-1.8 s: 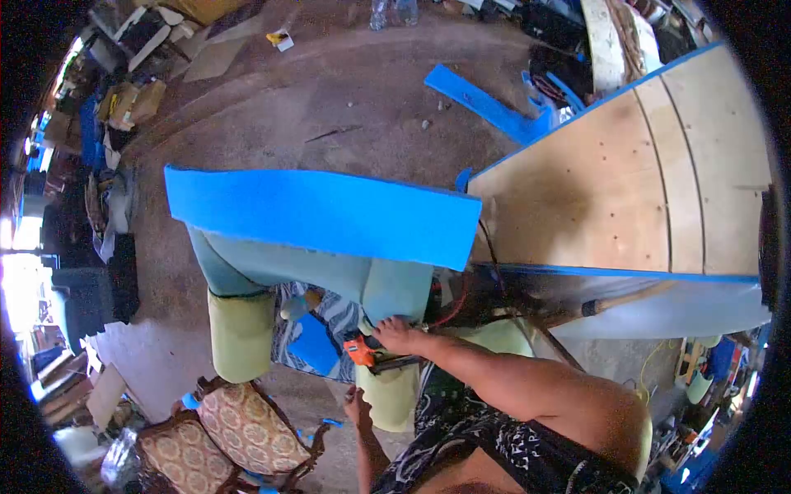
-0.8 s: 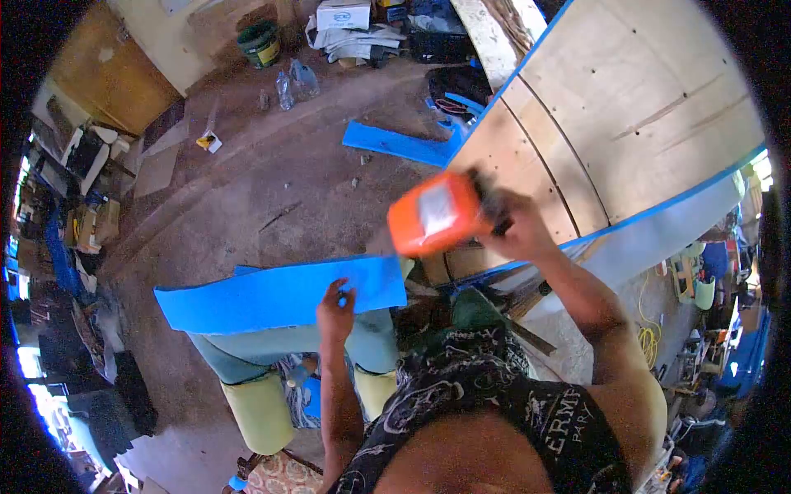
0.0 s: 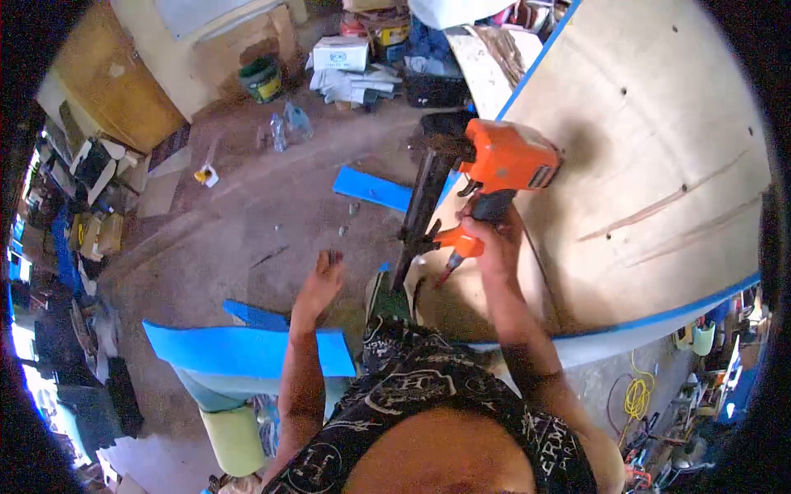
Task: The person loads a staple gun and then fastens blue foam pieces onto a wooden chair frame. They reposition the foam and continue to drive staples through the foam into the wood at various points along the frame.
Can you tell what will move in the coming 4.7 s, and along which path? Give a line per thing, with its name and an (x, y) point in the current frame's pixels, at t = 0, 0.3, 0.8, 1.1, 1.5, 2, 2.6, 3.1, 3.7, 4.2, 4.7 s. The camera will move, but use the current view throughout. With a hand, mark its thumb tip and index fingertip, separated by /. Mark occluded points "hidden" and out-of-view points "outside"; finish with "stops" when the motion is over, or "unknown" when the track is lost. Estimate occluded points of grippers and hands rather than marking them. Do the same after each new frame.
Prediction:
orange pneumatic staple gun: (476, 191) (407, 138) (337, 87) (330, 88) (292, 91) (283, 79) (313, 66) (325, 72) (387, 55) (452, 59) (480, 62)
left hand: (344, 271)/(342, 261) (373, 147)/(371, 135) (335, 100)/(334, 92) (299, 110)/(305, 111) (284, 114)/(295, 113) (248, 99)/(261, 96) (269, 80)/(279, 82) (285, 74)/(318, 84) (366, 69)/(379, 70) (413, 39)/(437, 53) (426, 62)/(446, 66)
right hand: (465, 222)/(478, 197) (423, 168)/(425, 163) (364, 125)/(365, 123) (345, 110)/(342, 112) (329, 101)/(325, 105) (325, 103)/(325, 108) (338, 91)/(337, 96) (349, 98)/(348, 103) (396, 79)/(401, 81) (450, 90)/(454, 94) (465, 83)/(485, 96)

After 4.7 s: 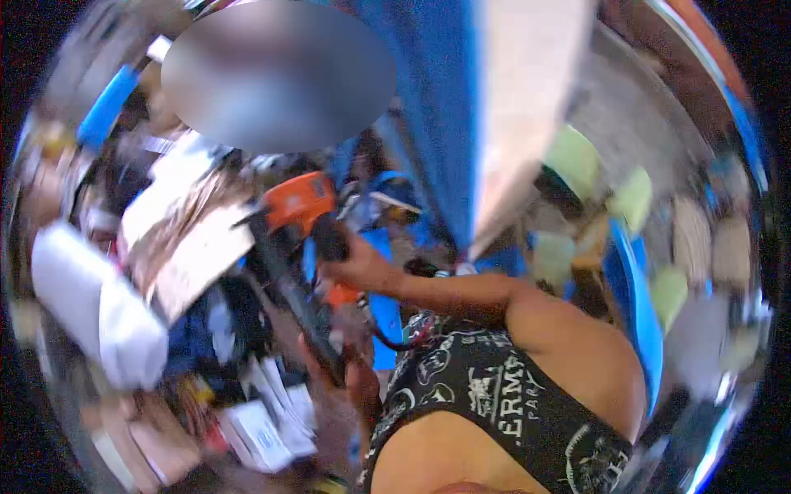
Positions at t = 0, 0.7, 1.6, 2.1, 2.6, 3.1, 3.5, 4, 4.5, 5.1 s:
orange pneumatic staple gun: (307, 253) (531, 242) (533, 293) (520, 318) (511, 321) (515, 308) (516, 284) (510, 289) stops
left hand: (359, 349)/(318, 312) (431, 258)/(455, 211) (545, 252)/(552, 266) (550, 273)/(543, 288) (521, 287)/(525, 290) (528, 263)/(526, 271) (534, 244)/(530, 251) (532, 251)/(529, 257) (536, 251)/(536, 253) (532, 252)/(529, 258)
right hand: (324, 268)/(323, 230) (510, 266)/(531, 239) (529, 307)/(556, 285) (519, 316)/(540, 306) (517, 320)/(534, 307) (524, 305)/(540, 294) (523, 284)/(540, 278) (513, 292)/(530, 296) (517, 273)/(540, 271) (515, 283)/(532, 286)

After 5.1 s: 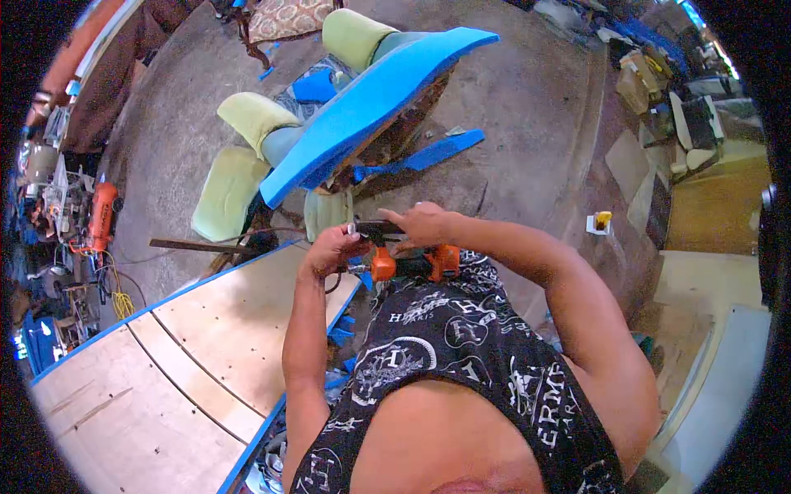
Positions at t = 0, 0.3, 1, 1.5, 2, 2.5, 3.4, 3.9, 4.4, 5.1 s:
left hand: (358, 235)/(366, 231) (360, 230)/(367, 228) (357, 233)/(359, 228) (350, 232)/(357, 230) (340, 241)/(342, 229) (341, 257)/(346, 248) (347, 255)/(348, 249) (334, 235)/(334, 234) (347, 251)/(350, 245) (341, 254)/(351, 248)
right hand: (399, 250)/(400, 219) (404, 250)/(401, 215) (396, 245)/(392, 222) (392, 244)/(393, 224) (389, 245)/(390, 225) (387, 250)/(386, 230) (395, 247)/(389, 231) (399, 251)/(396, 234) (396, 252)/(393, 235) (392, 252)/(389, 235)

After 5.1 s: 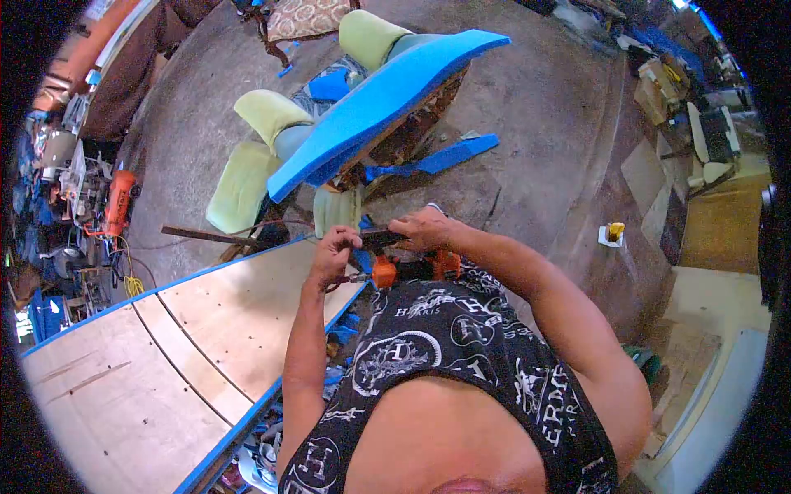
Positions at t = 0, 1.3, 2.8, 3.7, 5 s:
orange pneumatic staple gun: (408, 262) (406, 264) (406, 262) (406, 261) (428, 201)
left hand: (347, 246)/(358, 241) (349, 251)/(353, 245) (350, 252)/(354, 231) (360, 253)/(363, 228) (396, 225)/(392, 200)
right hand: (398, 247)/(396, 230) (394, 250)/(393, 233) (398, 248)/(396, 232) (396, 252)/(395, 232) (428, 215)/(426, 239)

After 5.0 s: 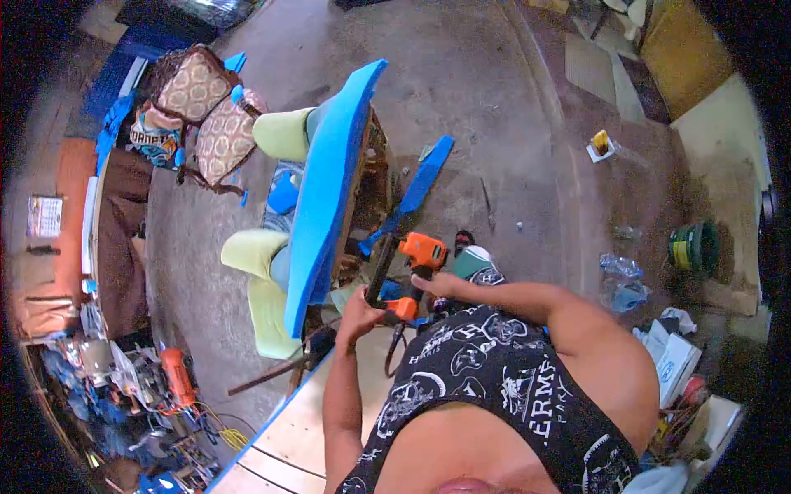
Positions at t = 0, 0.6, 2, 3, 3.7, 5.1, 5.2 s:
orange pneumatic staple gun: (405, 269) (472, 164) (428, 256) (450, 254) (437, 258) (447, 257) (445, 257)
wide blue foam sheet: (326, 191) (326, 191) (326, 191) (321, 176) (325, 164) (332, 169) (316, 173)
left hand: (389, 311)/(375, 291) (288, 206)/(285, 207) unknown
right hand: (413, 280)/(429, 293) (470, 165)/(470, 169) (418, 260)/(425, 260) (445, 256)/(450, 257) (431, 261)/(436, 264) (443, 260)/(446, 263) (441, 261)/(444, 264)

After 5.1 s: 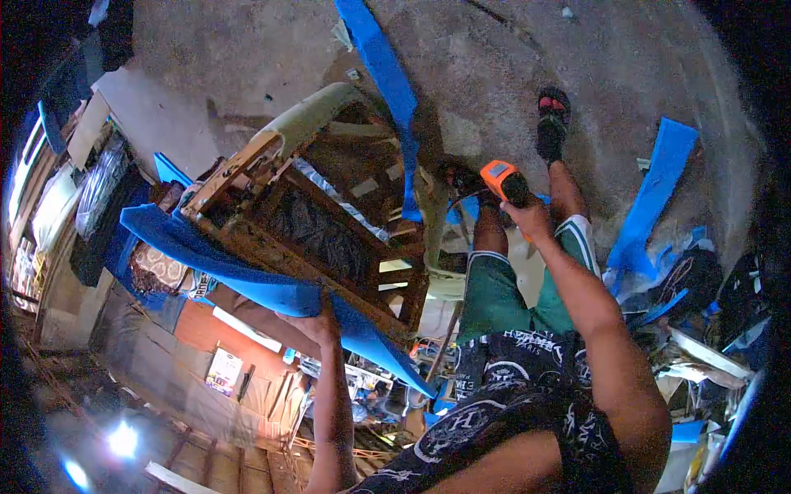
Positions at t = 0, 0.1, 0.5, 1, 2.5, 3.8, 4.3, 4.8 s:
orange pneumatic staple gun: (506, 186) (504, 186) (501, 190) (502, 192) (493, 188) (473, 208) (505, 193) (460, 223)
wide blue foam sheet: (278, 287) (278, 286) (274, 290) (272, 288) (257, 298) (264, 287) (283, 269) (266, 289)
left hand: (316, 292)/(282, 298) (327, 293)/(288, 293) (322, 291)/(274, 304) (323, 291)/(276, 305) (304, 338)/(303, 329) (325, 312)/(280, 313) (282, 332)/(290, 303) (280, 326)/(276, 302)
right hand: (503, 205)/(511, 195) (501, 205)/(509, 196) (498, 208)/(508, 200) (498, 208)/(508, 203) (491, 205)/(500, 196) (475, 225)/(484, 212) (505, 213)/(509, 196) (466, 239)/(471, 227)

